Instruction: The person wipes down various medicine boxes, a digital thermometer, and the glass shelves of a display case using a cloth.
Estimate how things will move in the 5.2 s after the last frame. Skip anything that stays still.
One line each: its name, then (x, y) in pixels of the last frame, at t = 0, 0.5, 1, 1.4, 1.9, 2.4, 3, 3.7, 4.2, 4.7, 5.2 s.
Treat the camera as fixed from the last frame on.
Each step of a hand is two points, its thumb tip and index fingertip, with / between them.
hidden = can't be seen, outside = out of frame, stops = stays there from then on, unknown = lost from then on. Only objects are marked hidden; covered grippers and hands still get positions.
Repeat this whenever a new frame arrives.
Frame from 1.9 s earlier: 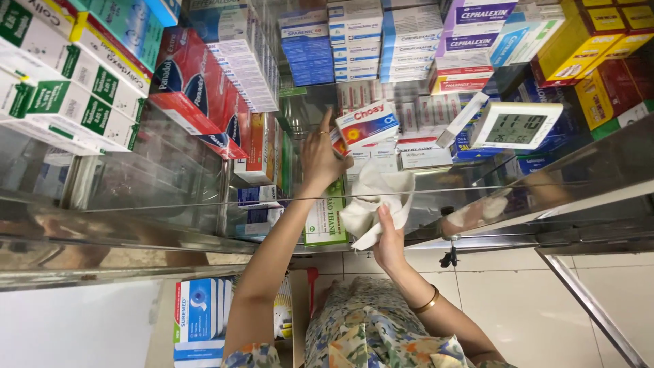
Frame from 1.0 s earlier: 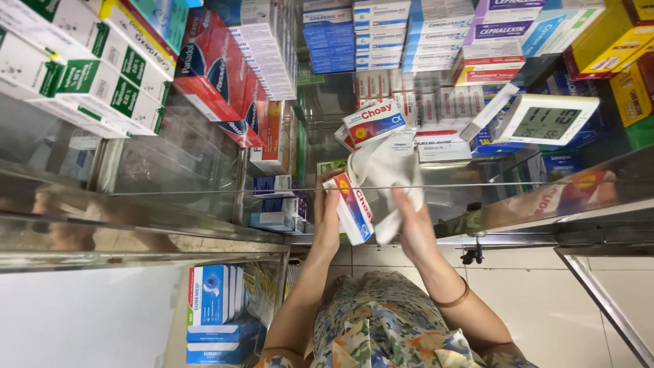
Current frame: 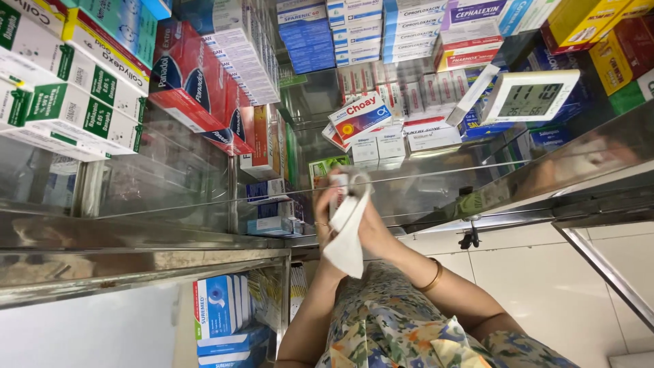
white cloth: (348, 227) (378, 245) (366, 203) (368, 196) (371, 195) (392, 206) (395, 218) (325, 222) (325, 216) (359, 210) (360, 219)
Alpha Choay medicine box: (336, 199) (356, 243) (278, 213) (256, 197) (220, 178) (227, 181) stops
Alpha Choay medicine box: (360, 117) (360, 117) (360, 117) (360, 117) (360, 117) (360, 117) (355, 123) hidden hidden (343, 189) (335, 203)
left hand: (359, 216)/(336, 188) (368, 265)/(366, 214) (300, 225)/(273, 207) (295, 208)/(273, 199) (275, 188)/(242, 174) (333, 164)/(302, 135) (343, 152)/(325, 120) (324, 207)/(320, 180) (311, 206)/(305, 175) (347, 225)/(330, 181) (363, 243)/(319, 184)
right hand: (348, 207)/(340, 180) (380, 268)/(356, 238) (360, 190)/(362, 175) (356, 178)/(364, 155) (369, 170)/(374, 149) (419, 163)/(383, 164) (384, 175)/(366, 188) (328, 219)/(330, 167) (328, 217)/(325, 179) (355, 195)/(348, 173) (348, 229)/(337, 180)

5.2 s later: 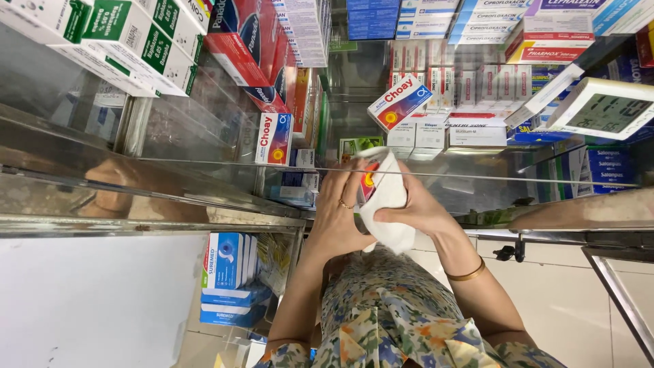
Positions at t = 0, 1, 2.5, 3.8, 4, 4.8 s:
white cloth: (389, 204) (398, 189) (409, 185) (426, 162) (349, 184) (388, 196)
Alpha Choay medicine box: (367, 183) (350, 198) (261, 130) stops
Alpha Choay medicine box: (400, 102) (400, 102) (400, 102) (361, 196) (362, 198) (365, 207)
left hand: (388, 228)/(359, 160) (351, 215)/(353, 181) (339, 152)/(309, 128) (357, 174)/(348, 150) (338, 164)/(352, 148) (381, 221)/(356, 151)
right hand: (375, 212)/(374, 160) (391, 186)/(390, 172) (420, 163)/(412, 151) (415, 150)/(405, 128) (355, 169)/(367, 123) (378, 192)/(375, 147)

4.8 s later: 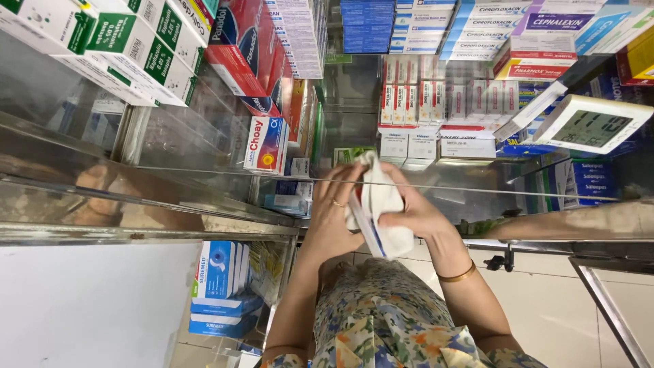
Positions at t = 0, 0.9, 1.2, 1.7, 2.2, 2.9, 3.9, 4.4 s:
white cloth: (388, 210) (392, 185) (379, 196) (383, 196) (404, 186) (397, 189) (391, 241) (408, 192)
Alpha Choay medicine box: (365, 220) (380, 214) (359, 192) (356, 178) (322, 173) (256, 137) stops
Alpha Choay medicine box: (530, 110) (530, 110) (530, 110) (530, 110) (530, 110) (530, 110) (537, 109) (413, 102)
left hand: (380, 233)/(357, 165) (385, 239)/(370, 175) (379, 227)/(348, 169) (372, 220)/(336, 166) (337, 199)/(326, 174) (272, 150)/(254, 141) (522, 144)/(514, 90) (383, 121)/(379, 110)
right hand: (378, 206)/(375, 160) (383, 179)/(385, 163) (365, 217)/(373, 157) (378, 197)/(374, 183) (408, 168)/(404, 159) (399, 177)/(397, 165) (411, 237)/(389, 214) (456, 195)/(417, 174)

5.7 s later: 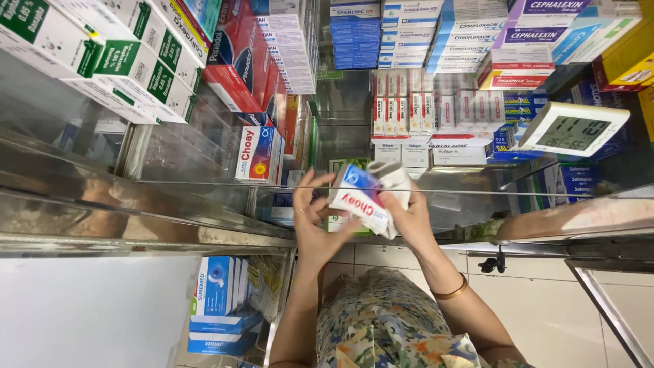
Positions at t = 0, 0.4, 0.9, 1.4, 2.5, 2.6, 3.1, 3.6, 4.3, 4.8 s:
white cloth: (392, 189) (386, 221) (376, 234) (381, 220) (380, 197) (387, 208) (389, 223) (378, 213) (428, 171) (415, 140)
Alpha Choay medicine box: (363, 199) (369, 200) (358, 215) (360, 225) (372, 220) (371, 215) (353, 197) (252, 153) (245, 141) (245, 141)
left hand: (362, 220)/(314, 170) (390, 237)/(340, 177) (373, 250)/(341, 181) (379, 269)/(347, 188) (401, 256)/(364, 192) (388, 256)/(352, 191) (375, 234)/(347, 193) (276, 172)/(264, 153) (300, 178)/(280, 161) (328, 203)/(322, 191)
right hand: (381, 195)/(379, 178) (391, 195)/(375, 196) (373, 211)/(356, 186) (372, 199)/(358, 181) (400, 201)/(371, 192) (383, 214)/(370, 195) (385, 198)/(369, 201) (390, 204)/(381, 208) (444, 174)/(441, 160) (374, 137)/(379, 107)

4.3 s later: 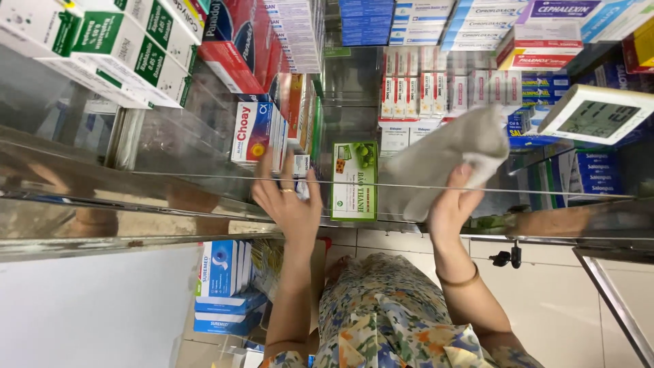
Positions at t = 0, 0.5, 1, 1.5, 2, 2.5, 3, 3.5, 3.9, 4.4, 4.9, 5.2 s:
white cloth: (445, 164) (429, 129) (387, 189) (378, 235) (352, 200) (341, 197) (344, 212) (348, 231) (365, 215) (366, 224) (358, 253) (365, 260)
left hand: (309, 168)/(289, 150) (338, 194)/(332, 182) (332, 201)/(332, 195) (349, 242)/(357, 201) (343, 211)/(342, 200) (335, 222)/(333, 202) (327, 245)/(329, 213) (334, 268)/(339, 244) (333, 269)/(322, 252) (336, 229)/(333, 217) (343, 262)/(331, 259) (351, 288)/(348, 274)
right hand: (462, 168)/(459, 152) (386, 125)/(393, 93) (355, 210)/(343, 190) (395, 209)/(378, 200) (373, 219)/(390, 169) (358, 229)/(377, 187) (386, 194)/(379, 193) (380, 195)/(376, 196) (403, 203)/(403, 198) (401, 223)/(409, 210) (404, 257)/(392, 256) (407, 255)/(390, 243)

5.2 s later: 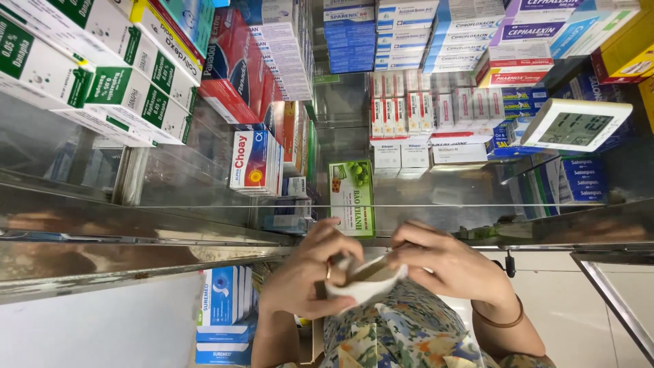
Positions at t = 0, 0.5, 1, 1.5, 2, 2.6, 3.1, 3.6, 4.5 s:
white cloth: (366, 280) (367, 235) (353, 186) (350, 183) (376, 145) (365, 218) (368, 264) (353, 260) (344, 258)
green Bao Thanh box: (352, 197) (352, 197) (352, 197) (352, 197) (352, 197) (352, 197) (352, 197) (359, 246) (375, 252)
left hand: (354, 309)/(351, 295) (344, 238)/(336, 233) (336, 224)/(338, 199) (318, 200)/(296, 184) (327, 250)/(325, 244) (342, 232)/(345, 220) (343, 229)/(332, 220) (348, 271)/(341, 259) (364, 270)/(351, 258)
right hand: (407, 271)/(390, 261) (409, 221)/(408, 215) (405, 211)/(403, 207) (344, 201)/(342, 176) (359, 158)/(357, 133) (360, 248)/(341, 226) (376, 257)/(371, 251) (350, 279)/(336, 262) (337, 269)/(327, 259)

